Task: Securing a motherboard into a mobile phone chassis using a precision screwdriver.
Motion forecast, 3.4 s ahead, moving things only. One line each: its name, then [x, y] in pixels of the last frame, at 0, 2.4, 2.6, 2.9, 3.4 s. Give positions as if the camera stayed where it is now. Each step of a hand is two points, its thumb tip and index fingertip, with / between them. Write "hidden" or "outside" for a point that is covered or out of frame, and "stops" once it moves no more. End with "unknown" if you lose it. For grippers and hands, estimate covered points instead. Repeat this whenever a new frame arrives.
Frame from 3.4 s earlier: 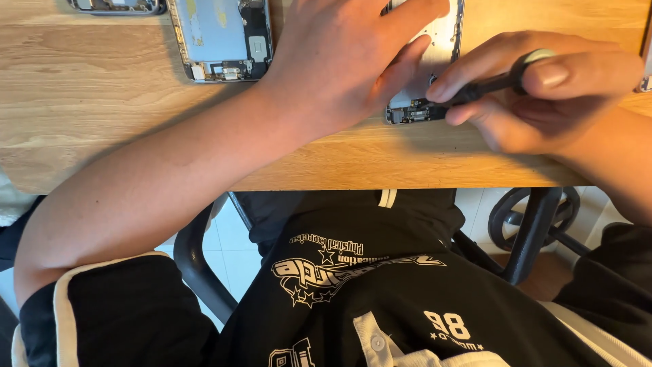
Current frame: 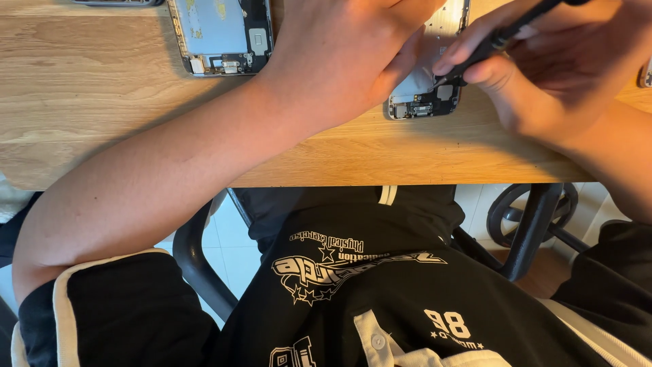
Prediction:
black precision screwdriver: [499, 40] [485, 86] [478, 84] [480, 90] [484, 86]
right hand: [475, 64]/outside [465, 107]/[529, 83] [459, 115]/[537, 76] [450, 138]/[530, 89] [488, 101]/[538, 79]

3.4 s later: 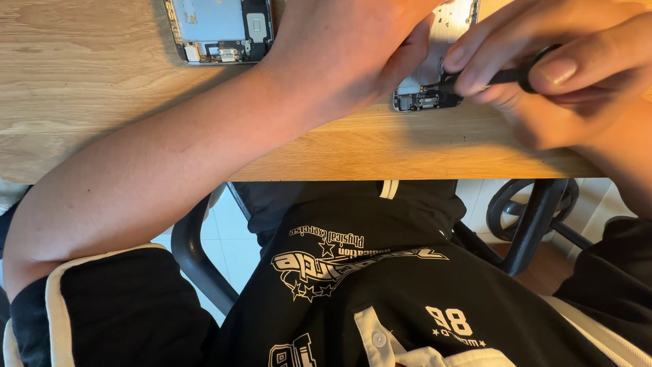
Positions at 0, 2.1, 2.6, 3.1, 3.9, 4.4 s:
black precision screwdriver: [494, 77] [459, 64] [440, 96] [438, 108] [441, 126] [461, 104]
right hand: [497, 94]/[553, 71] [426, 82]/[494, 34] [435, 89]/[453, 105] [445, 138]/[457, 123] [415, 165]/[459, 147] [464, 106]/[479, 120]

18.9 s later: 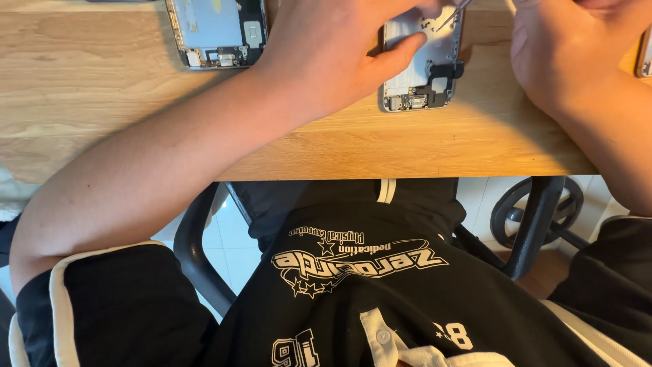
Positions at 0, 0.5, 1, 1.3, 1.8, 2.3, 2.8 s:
black precision screwdriver: hidden hidden [461, 73] [456, 76] [456, 82] [459, 116] [459, 93]

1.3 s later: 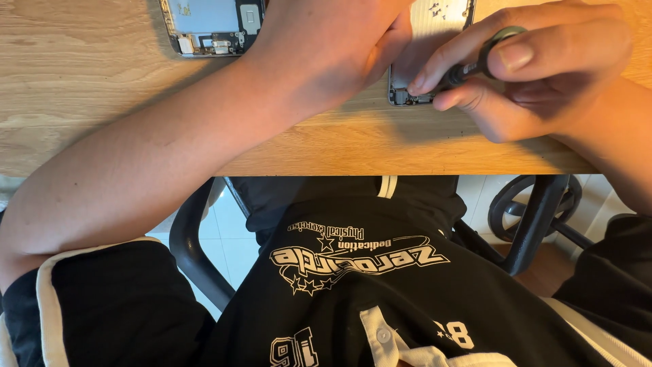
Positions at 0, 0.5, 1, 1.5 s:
black precision screwdriver: [471, 69] [468, 75] [470, 112] [472, 87]
left hand: [383, 26]/[359, 48] [382, 36]/[356, 70] [349, 65]/[345, 76] [379, 25]/[370, 55]
right hand: [437, 102]/[485, 58] [479, 89]/[436, 81] [502, 151]/[443, 110] [459, 122]/[508, 97]

